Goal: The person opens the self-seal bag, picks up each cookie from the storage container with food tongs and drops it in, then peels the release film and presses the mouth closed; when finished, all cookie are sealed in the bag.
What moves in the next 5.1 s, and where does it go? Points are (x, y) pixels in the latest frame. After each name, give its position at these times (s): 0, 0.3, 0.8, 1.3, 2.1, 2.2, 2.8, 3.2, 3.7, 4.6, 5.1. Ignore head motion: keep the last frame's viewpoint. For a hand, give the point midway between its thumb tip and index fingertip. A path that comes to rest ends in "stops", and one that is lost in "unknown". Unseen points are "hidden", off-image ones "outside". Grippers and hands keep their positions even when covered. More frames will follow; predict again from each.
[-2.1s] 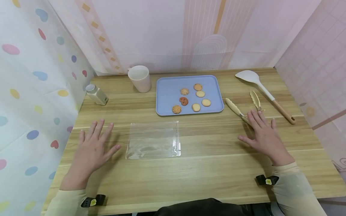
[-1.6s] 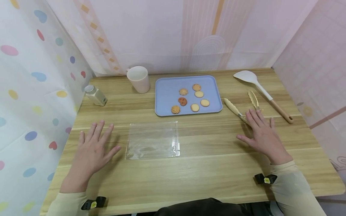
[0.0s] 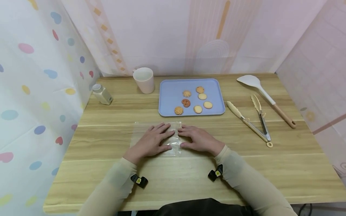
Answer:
clear self-seal plastic bag: (156, 139) (158, 138) (160, 139) (161, 139) (162, 137) (163, 137) (165, 137) (168, 133) (170, 131) (170, 129) (167, 126)
left hand: (166, 138) (167, 138) (168, 136) (168, 139) (165, 135) (166, 135) (172, 139) (163, 129) (163, 133) (160, 131) (169, 132)
right hand: (171, 139) (173, 137) (174, 133) (174, 136) (174, 133) (173, 133) (174, 131) stops

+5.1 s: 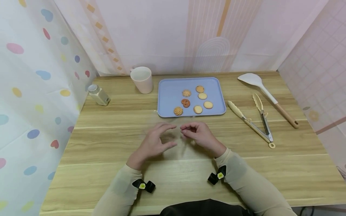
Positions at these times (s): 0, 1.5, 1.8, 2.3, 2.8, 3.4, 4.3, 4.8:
clear self-seal plastic bag: (167, 128) (168, 130) (169, 131) (168, 129) (164, 131) (161, 131) stops
left hand: (169, 134) (172, 127) (175, 129) (173, 127) (164, 123) (159, 121) (163, 128) (161, 126)

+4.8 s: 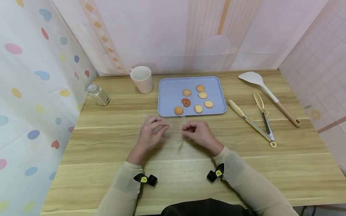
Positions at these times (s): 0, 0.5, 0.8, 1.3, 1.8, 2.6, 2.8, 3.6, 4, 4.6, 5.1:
cream-tipped metal food tongs: (256, 117) (256, 117) (256, 117) (256, 117) (254, 116) (255, 114) (256, 113) (240, 108) (232, 114) (230, 110) (231, 110)
right hand: (175, 131) (214, 118) (249, 117) (254, 124) (252, 121) (252, 118) (253, 117) (238, 113) (228, 116) (228, 113) (229, 112)

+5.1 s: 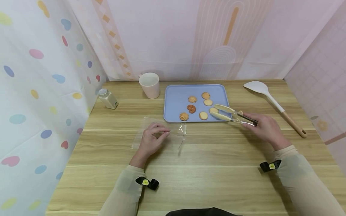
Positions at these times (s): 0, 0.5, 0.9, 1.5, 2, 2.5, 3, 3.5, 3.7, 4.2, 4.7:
clear self-seal plastic bag: (161, 135) (162, 135) (162, 135) (162, 135) (161, 134) (161, 134) (163, 133) (166, 131) stops
cream-tipped metal food tongs: (236, 117) (235, 117) (233, 117) (234, 117) (231, 122) (216, 135) (199, 139) (186, 136) (186, 135) (186, 134) (185, 131)
pale round cookie: (214, 111) (214, 111) (213, 110) (214, 109) (209, 112) (190, 129) (175, 136) hidden hidden hidden (166, 123)
right hand: (234, 118) (232, 117) (232, 119) (233, 120) (230, 125) (216, 137) (199, 140) (186, 137) (185, 137) stops

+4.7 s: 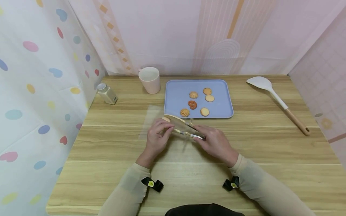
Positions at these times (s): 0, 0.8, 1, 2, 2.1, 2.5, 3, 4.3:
cream-tipped metal food tongs: (186, 128) (181, 129) (182, 130) (192, 134) (191, 134) (192, 137) (214, 136) (230, 113)
pale round cookie: (166, 120) (158, 121) hidden hidden hidden hidden hidden hidden
right hand: (185, 132) (178, 133) (179, 133) (192, 137) (191, 137) (191, 141) (216, 138) (230, 116)

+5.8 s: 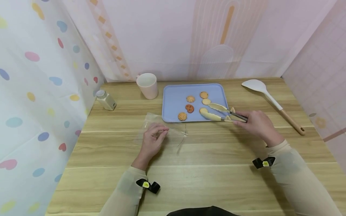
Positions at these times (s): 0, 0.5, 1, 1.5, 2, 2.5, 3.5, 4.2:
cream-tipped metal food tongs: (226, 115) (223, 116) (222, 115) (222, 116) (223, 116) (221, 124) (193, 139) (179, 137)
pale round cookie: (203, 111) (204, 111) (203, 111) (204, 110) (204, 109) (199, 116) (171, 135) hidden
right hand: (225, 118) (221, 118) (220, 119) (220, 119) (222, 119) (222, 128) (193, 141) (179, 139)

